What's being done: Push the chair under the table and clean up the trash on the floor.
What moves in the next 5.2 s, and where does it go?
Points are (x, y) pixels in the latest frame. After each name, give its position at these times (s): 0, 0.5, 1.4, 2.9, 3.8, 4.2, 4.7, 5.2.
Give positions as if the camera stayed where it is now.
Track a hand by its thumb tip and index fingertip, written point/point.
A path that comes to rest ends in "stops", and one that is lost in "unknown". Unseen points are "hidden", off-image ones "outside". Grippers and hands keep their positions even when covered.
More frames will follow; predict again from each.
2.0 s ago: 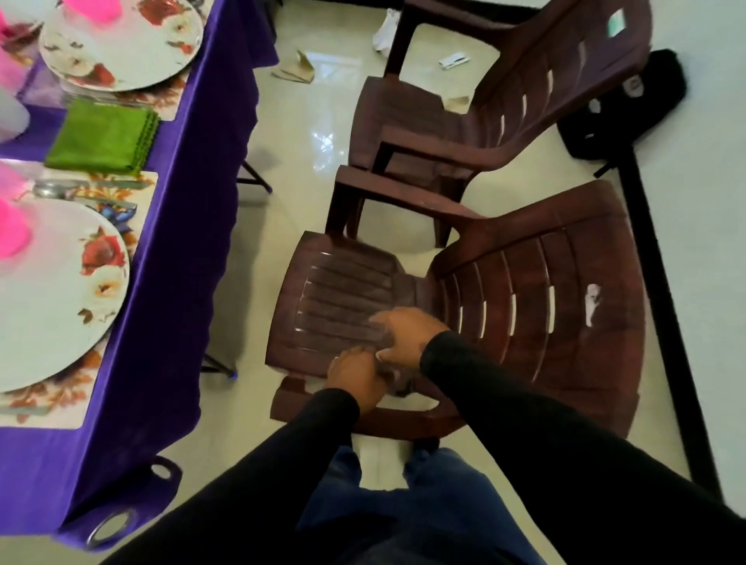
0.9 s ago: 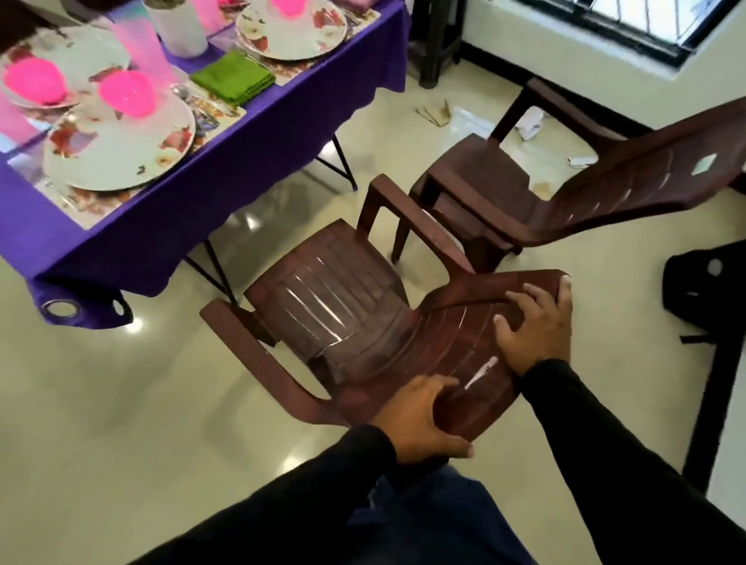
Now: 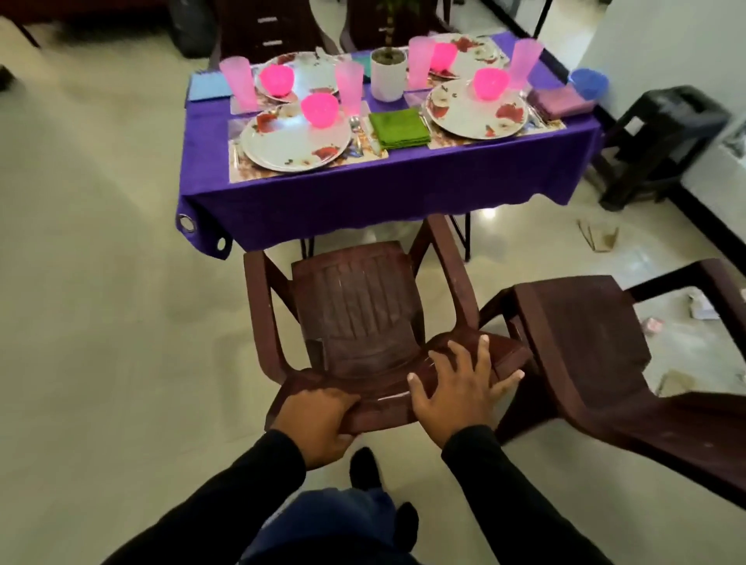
brown plastic armchair: (371, 344) (370, 339) (362, 338) (348, 334) (357, 321) stops
brown plastic armchair: (618, 379) (618, 379) (618, 379) (618, 379) (618, 379) (618, 379) (712, 408) (712, 406)
left hand: (357, 428)/(361, 396) (369, 437)/(366, 385) (294, 378)/(281, 386) (272, 357)/(256, 354) (727, 431)/(699, 407) outside/(728, 409) (730, 437)/(680, 430) (718, 473)/(684, 463)
right hand: (414, 379)/(429, 359) (404, 372)/(427, 385) (465, 328)/(476, 313) (438, 317)/(450, 307) (723, 391)/(722, 366) outside outside outside

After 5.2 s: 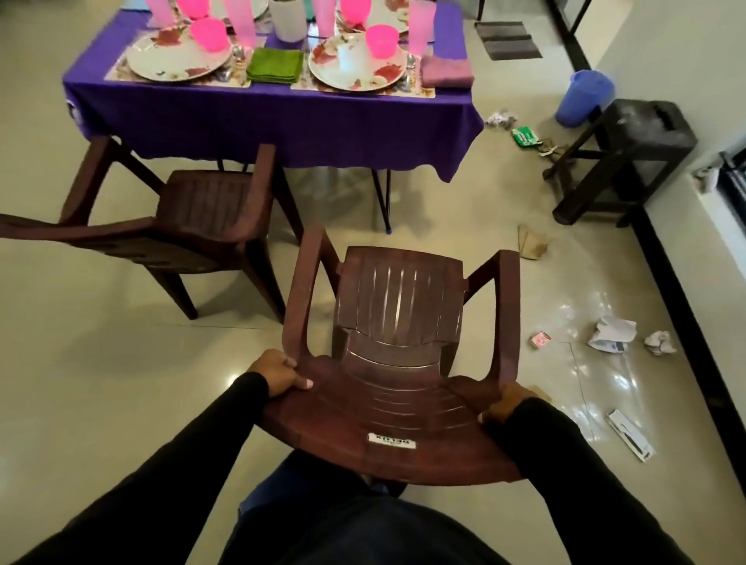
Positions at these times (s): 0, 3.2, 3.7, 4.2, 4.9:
brown plastic armchair: (394, 361) (371, 260) (364, 253) stops
left hand: (312, 390)/(302, 380) (300, 237)/(290, 237) (358, 200)/(340, 185) (486, 173)/(466, 156) (567, 149)/(534, 145)
right hand: (480, 419)/(498, 403) (431, 253)/(441, 248) (435, 197)/(452, 200) (526, 169)/(531, 168) (588, 139)/(586, 138)

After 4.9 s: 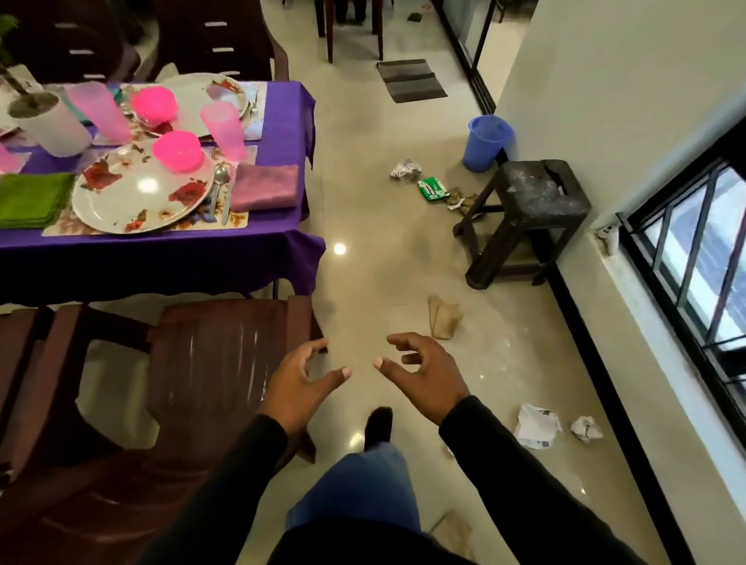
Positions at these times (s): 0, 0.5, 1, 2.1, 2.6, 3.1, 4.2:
gray plastic tray: hidden (231, 87) (231, 87) (231, 87) (231, 87) (216, 90) (225, 114)
left hand: (352, 369)/(329, 337) (367, 206)/(351, 195) (358, 91)/(344, 85) (249, 14)/(238, 24) (228, 33)/(218, 50) (219, 104)/(215, 122) (220, 143)/(221, 157)
right hand: (377, 357)/(388, 335) (378, 186)/(385, 180) (381, 77)/(383, 76) outside/(258, 3) (228, 21)/(225, 32) (224, 52)/(225, 56) (227, 71)/(225, 76)

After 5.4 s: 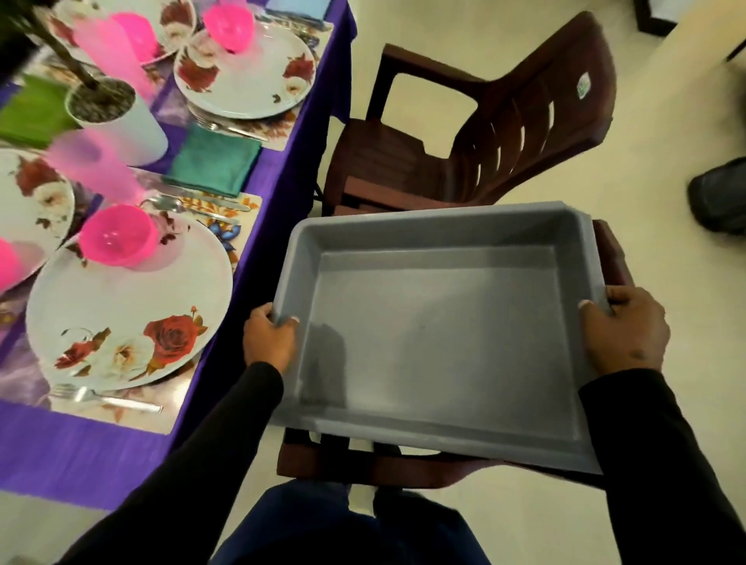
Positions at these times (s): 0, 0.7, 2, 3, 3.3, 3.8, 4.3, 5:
gray plastic tray: (441, 332) (385, 312) outside outside outside outside outside outside
left hand: (294, 317)/(278, 309) (181, 389)/(175, 354) outside outside outside outside outside outside
right hand: (586, 302)/(592, 301) (548, 242)/(547, 227) outside outside outside outside outside outside

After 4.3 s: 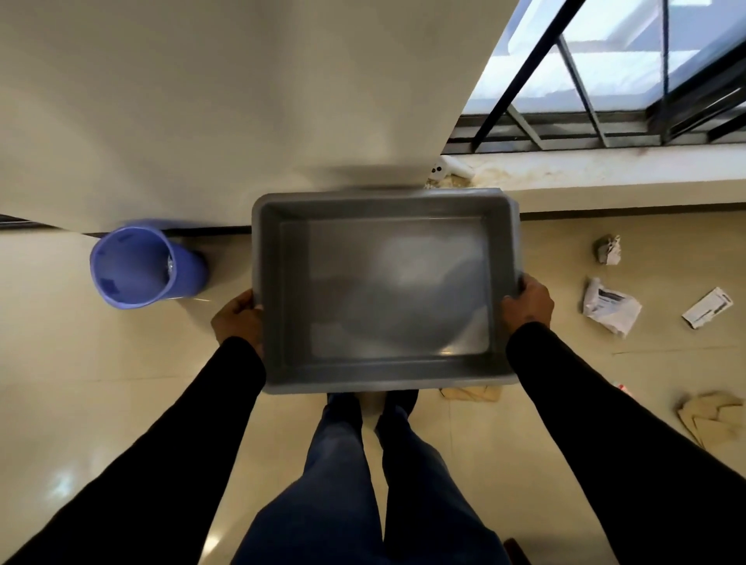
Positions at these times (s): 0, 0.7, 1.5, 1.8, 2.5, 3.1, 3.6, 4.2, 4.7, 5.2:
small red and white carton: (624, 389) (624, 389) (624, 389) (624, 389) (624, 389) (624, 389) (624, 389) (624, 389) (614, 388) (653, 315)
left hand: (263, 314)/(256, 293) (274, 299)/(247, 286) (382, 345)/(360, 303) (497, 421)/(490, 369) outside outside outside (653, 352)/(630, 338) (625, 321)/(604, 293) (604, 300)/(582, 278)
right hand: (511, 303)/(511, 280) (488, 302)/(510, 281) (454, 343)/(471, 319) (541, 432)/(554, 410) outside outside outside (654, 398)/(663, 383) (615, 397)/(621, 385) (651, 318)/(652, 313)

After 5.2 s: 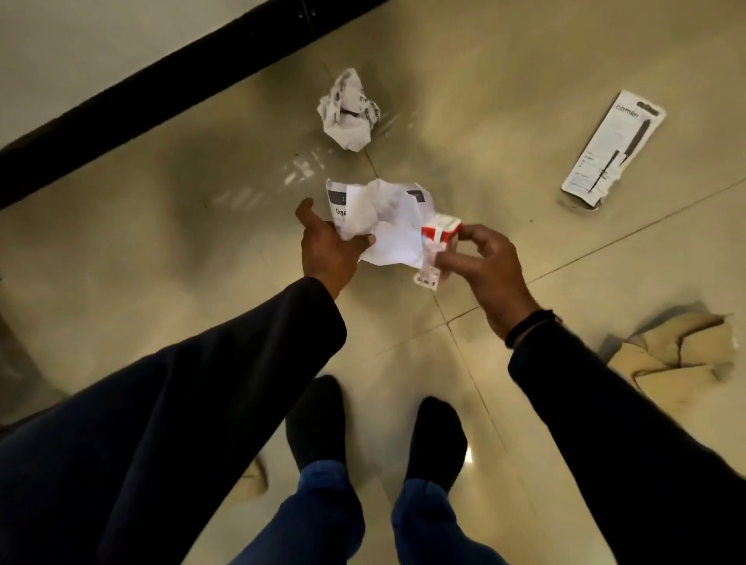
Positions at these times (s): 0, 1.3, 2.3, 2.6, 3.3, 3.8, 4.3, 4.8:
white printed paper sheet: (382, 221) (328, 179) hidden hidden hidden hidden hidden hidden
small red and white carton: (437, 247) (327, 175) hidden hidden hidden hidden hidden hidden
left hand: (370, 235)/(314, 205) (273, 146)/(325, 157) unknown
right hand: (433, 257)/(437, 242) (325, 172)/(318, 179) unknown

